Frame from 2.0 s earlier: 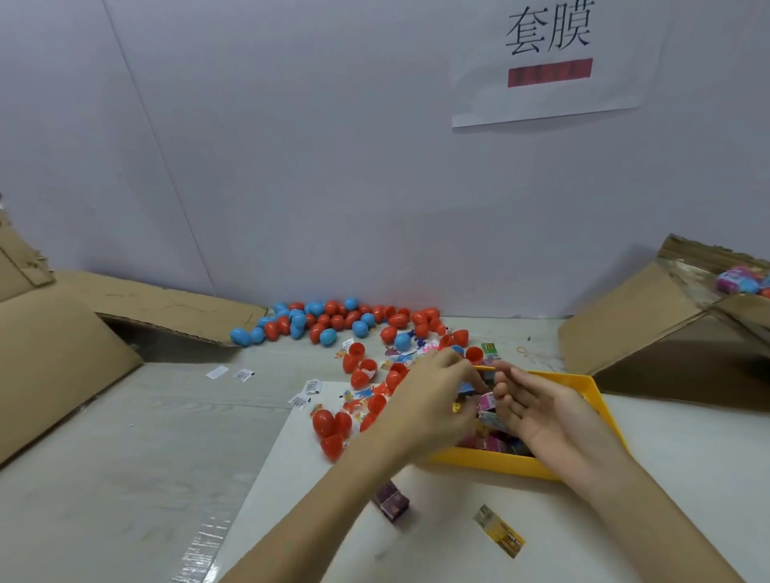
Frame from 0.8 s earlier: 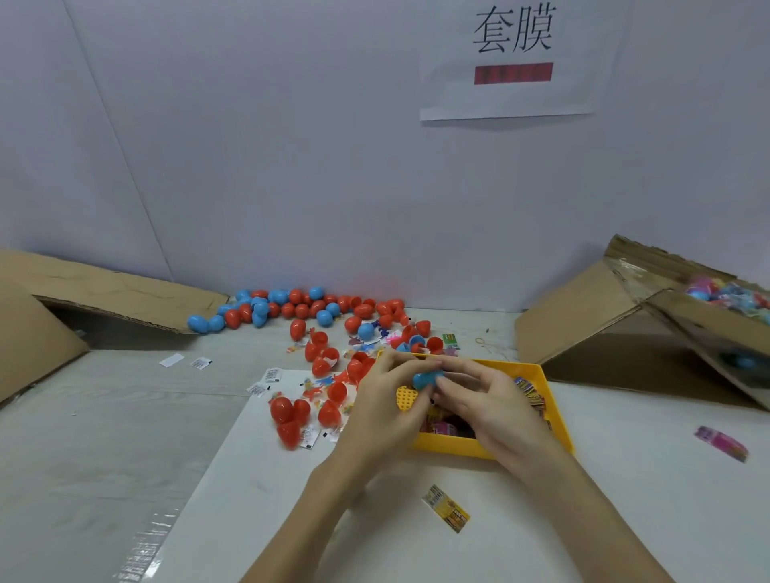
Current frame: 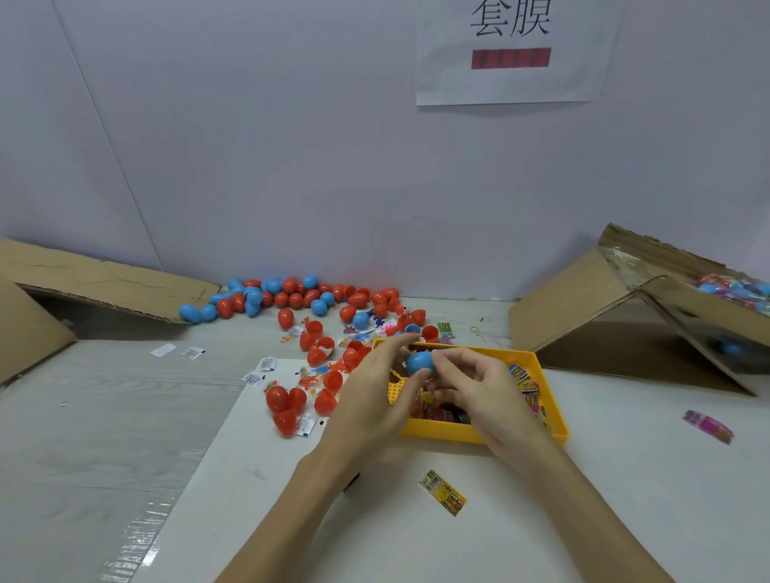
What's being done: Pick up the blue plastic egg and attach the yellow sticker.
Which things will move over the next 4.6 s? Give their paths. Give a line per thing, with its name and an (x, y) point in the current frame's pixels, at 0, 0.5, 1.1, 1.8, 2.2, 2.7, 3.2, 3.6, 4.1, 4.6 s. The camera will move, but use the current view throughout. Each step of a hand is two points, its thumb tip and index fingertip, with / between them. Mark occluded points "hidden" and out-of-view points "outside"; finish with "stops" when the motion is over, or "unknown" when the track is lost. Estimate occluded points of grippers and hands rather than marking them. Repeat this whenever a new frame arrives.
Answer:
blue plastic egg: (420, 362) (408, 353) (411, 359) (404, 382) (405, 383) (388, 372) (424, 372) (422, 366) (420, 357) (420, 358)
yellow sticker sleeve: hidden hidden hidden (441, 368) (424, 359) (431, 369) (444, 361) (440, 355) stops
left hand: (428, 372)/(423, 337) (399, 352)/(409, 331) (408, 358)/(417, 338) (436, 374)/(426, 366) (422, 380)/(418, 369) (428, 366)/(416, 363) (434, 380)/(423, 354) (433, 374)/(428, 347) (426, 369)/(416, 325) (427, 369)/(419, 329)
right hand: (434, 352)/(424, 351) (501, 363)/(490, 353) (497, 351)/(488, 357) (447, 344)/(421, 348) (436, 357)/(430, 334) (434, 372)/(433, 368) (454, 348)/(449, 351) (444, 354)/(440, 351) (439, 354)/(437, 342) (440, 354)/(437, 344)

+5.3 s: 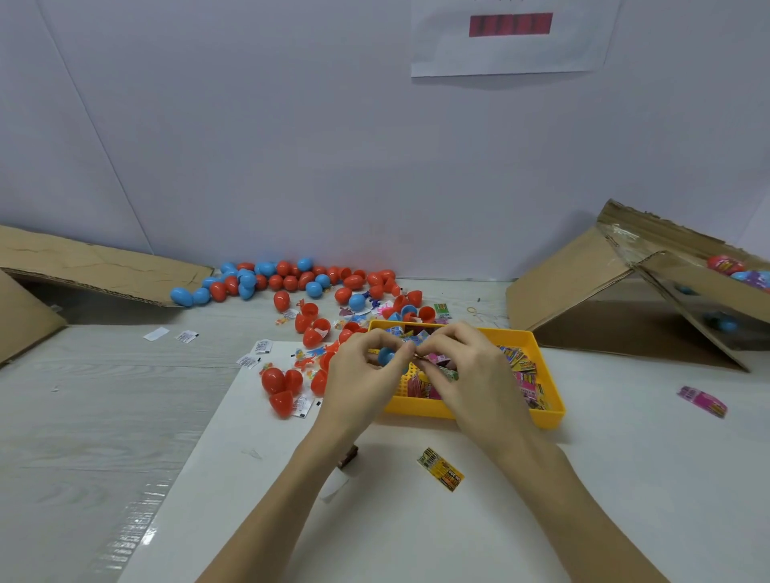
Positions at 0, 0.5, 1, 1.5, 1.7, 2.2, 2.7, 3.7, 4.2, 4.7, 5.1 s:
blue plastic egg: (385, 356) (391, 351) (420, 343) (416, 340) (417, 337) (416, 328) (411, 325) (419, 322) (417, 326) stops
yellow sticker sleeve: (416, 351) (420, 355) (441, 346) (435, 343) (434, 332) (433, 326) (427, 325) (434, 324) (428, 335) (424, 345) (423, 347)
left hand: (415, 338)/(411, 348) (416, 352)/(415, 350) (420, 345)/(417, 323) (422, 344)/(415, 322) (424, 345)/(413, 322) (423, 342)/(411, 310) (414, 335)/(405, 312) (424, 345)/(418, 295) (419, 338)/(419, 301) (409, 337)/(415, 310) (405, 336)/(413, 312)
right hand: (417, 360)/(417, 351) (424, 356)/(419, 350) (446, 327)/(439, 347) (446, 323)/(436, 340) (434, 330)/(432, 325) (431, 334)/(437, 314) (424, 337)/(428, 305) (432, 329)/(418, 318) (427, 327)/(409, 329) (421, 332)/(406, 335) (421, 331)/(402, 333)

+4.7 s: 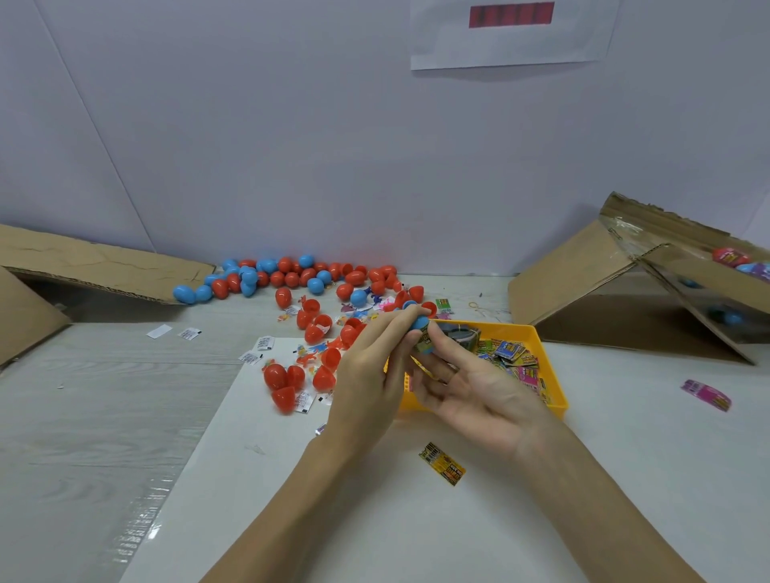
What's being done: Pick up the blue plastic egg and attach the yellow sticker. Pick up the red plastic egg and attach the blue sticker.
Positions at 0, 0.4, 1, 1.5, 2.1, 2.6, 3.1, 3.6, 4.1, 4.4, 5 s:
blue plastic egg: (420, 323) (420, 325) (424, 337) (422, 332) (418, 347) (638, 224) hidden hidden hidden hidden hidden
yellow sticker sleeve: (425, 340) (424, 342) (428, 347) (423, 332) (418, 337) (638, 227) hidden hidden hidden hidden hidden
red plastic egg: (283, 297) (283, 297) (283, 297) (283, 297) (283, 297) (283, 297) (283, 297) (322, 304) (377, 315) (410, 336) (410, 328)
left hand: (410, 333)/(416, 305) (406, 332)/(414, 307) (410, 337)/(417, 311) (408, 323)/(413, 303) (411, 324)/(415, 309) (393, 330)/(397, 309) (382, 348)/(384, 297) (290, 296)/(292, 297) (385, 322)/(386, 288) (414, 348)/(414, 312) (415, 343)/(411, 304)
right hand: (422, 327)/(407, 330) (421, 327)/(403, 329) (424, 329)/(402, 329) (429, 320)/(404, 324) (422, 338)/(412, 325) (587, 220)/(575, 214) (436, 327)/(417, 323) (439, 326)/(420, 323) (434, 326)/(416, 320) (423, 328)/(414, 321) (415, 320)/(411, 326)

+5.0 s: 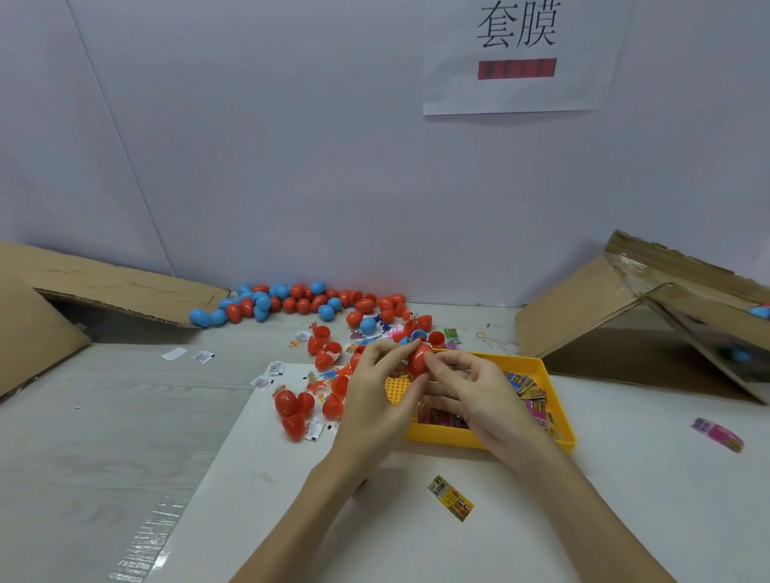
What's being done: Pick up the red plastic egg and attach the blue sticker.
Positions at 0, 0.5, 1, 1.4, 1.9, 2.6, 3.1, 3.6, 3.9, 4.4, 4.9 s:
red plastic egg: (420, 359) (418, 359) (413, 361) (411, 368) (415, 371) (392, 373) (397, 384) (400, 377) (416, 370) stops
blue sticker sleeve: hidden hidden hidden (479, 396) (471, 361) (425, 370) (422, 369) (427, 369) (439, 363) (435, 361) (427, 356)
left hand: (425, 374)/(421, 335) (418, 367)/(419, 340) (403, 358)/(417, 340) (421, 377)/(423, 347) (429, 374)/(428, 352) (422, 373)/(414, 365) (418, 376)/(413, 380) (423, 375)/(425, 355) (424, 372)/(418, 338) (426, 371)/(411, 342) (417, 362)/(412, 344)
right hand: (425, 352)/(420, 356) (432, 346)/(420, 353) (470, 346)/(461, 334) (488, 387)/(485, 379) (492, 351)/(486, 344) (439, 370)/(432, 374) (438, 370)/(430, 362) (437, 373)/(435, 370) (447, 352)/(444, 364) (445, 351)/(440, 359) (435, 363)/(434, 349)

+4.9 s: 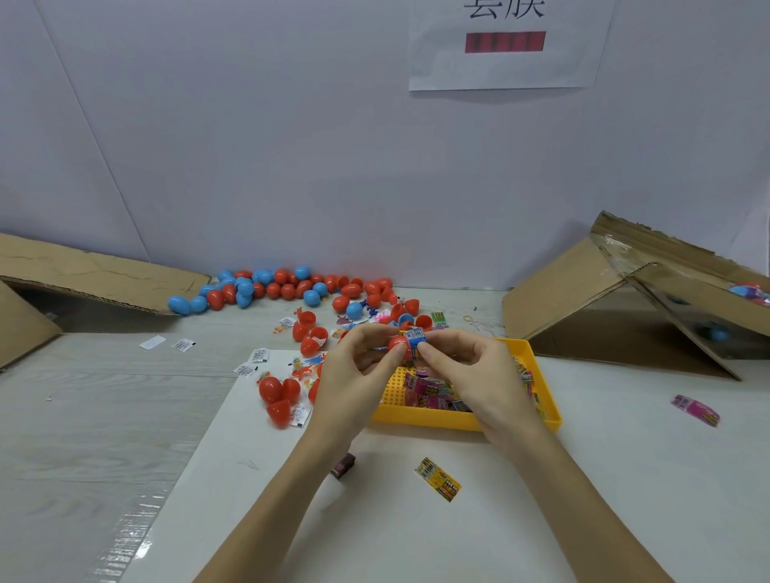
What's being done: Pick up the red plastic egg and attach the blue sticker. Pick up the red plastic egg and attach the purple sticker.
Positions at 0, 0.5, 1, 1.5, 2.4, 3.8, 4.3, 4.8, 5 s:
red plastic egg: (259, 291) (259, 291) (259, 291) (259, 291) (259, 291) (259, 291) (276, 300) (288, 307) (315, 326)
left hand: (403, 345)/(399, 328) (404, 342)/(399, 323) (408, 348)/(404, 297) (397, 341)/(409, 314) (403, 351)/(408, 321) (391, 331)/(386, 328) (281, 297)/(282, 275) (294, 309)/(291, 297) (325, 324)/(329, 311)
right hand: (422, 345)/(421, 332) (417, 345)/(416, 328) (417, 336)/(408, 328) (410, 334)/(400, 337) (419, 346)/(411, 338) (438, 340)/(422, 339) stops

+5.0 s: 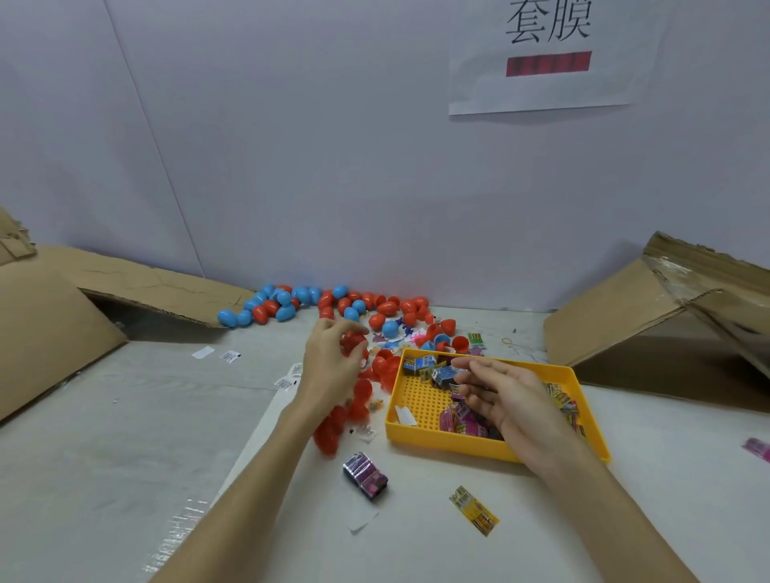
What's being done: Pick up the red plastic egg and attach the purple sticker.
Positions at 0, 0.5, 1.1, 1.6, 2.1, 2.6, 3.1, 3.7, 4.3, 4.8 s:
red plastic egg: (353, 344) (448, 373) (441, 372) (421, 363) (431, 365) (451, 380) (451, 380) (448, 370) (442, 368) (444, 364)
purple sticker sleeve: hidden hidden hidden (468, 391) (470, 397) (476, 377) (477, 374) (463, 359) stops
left hand: (362, 342)/(366, 329) (450, 379)/(449, 348) (449, 384)/(444, 344) (429, 364)/(419, 345) (430, 366)/(438, 341) (455, 383)/(455, 357) (458, 383)/(458, 354) (454, 379)/(440, 345) (450, 373)/(444, 346) (453, 377)/(445, 330)
right hand: (470, 366)/(453, 364) (459, 365)/(453, 354) (457, 368)/(450, 362) (487, 363)/(475, 354) (466, 387)/(466, 388) (476, 363)/(471, 383) (481, 355)/(473, 387) (462, 366)/(463, 354) (462, 362)/(460, 346) (460, 361)/(455, 351)

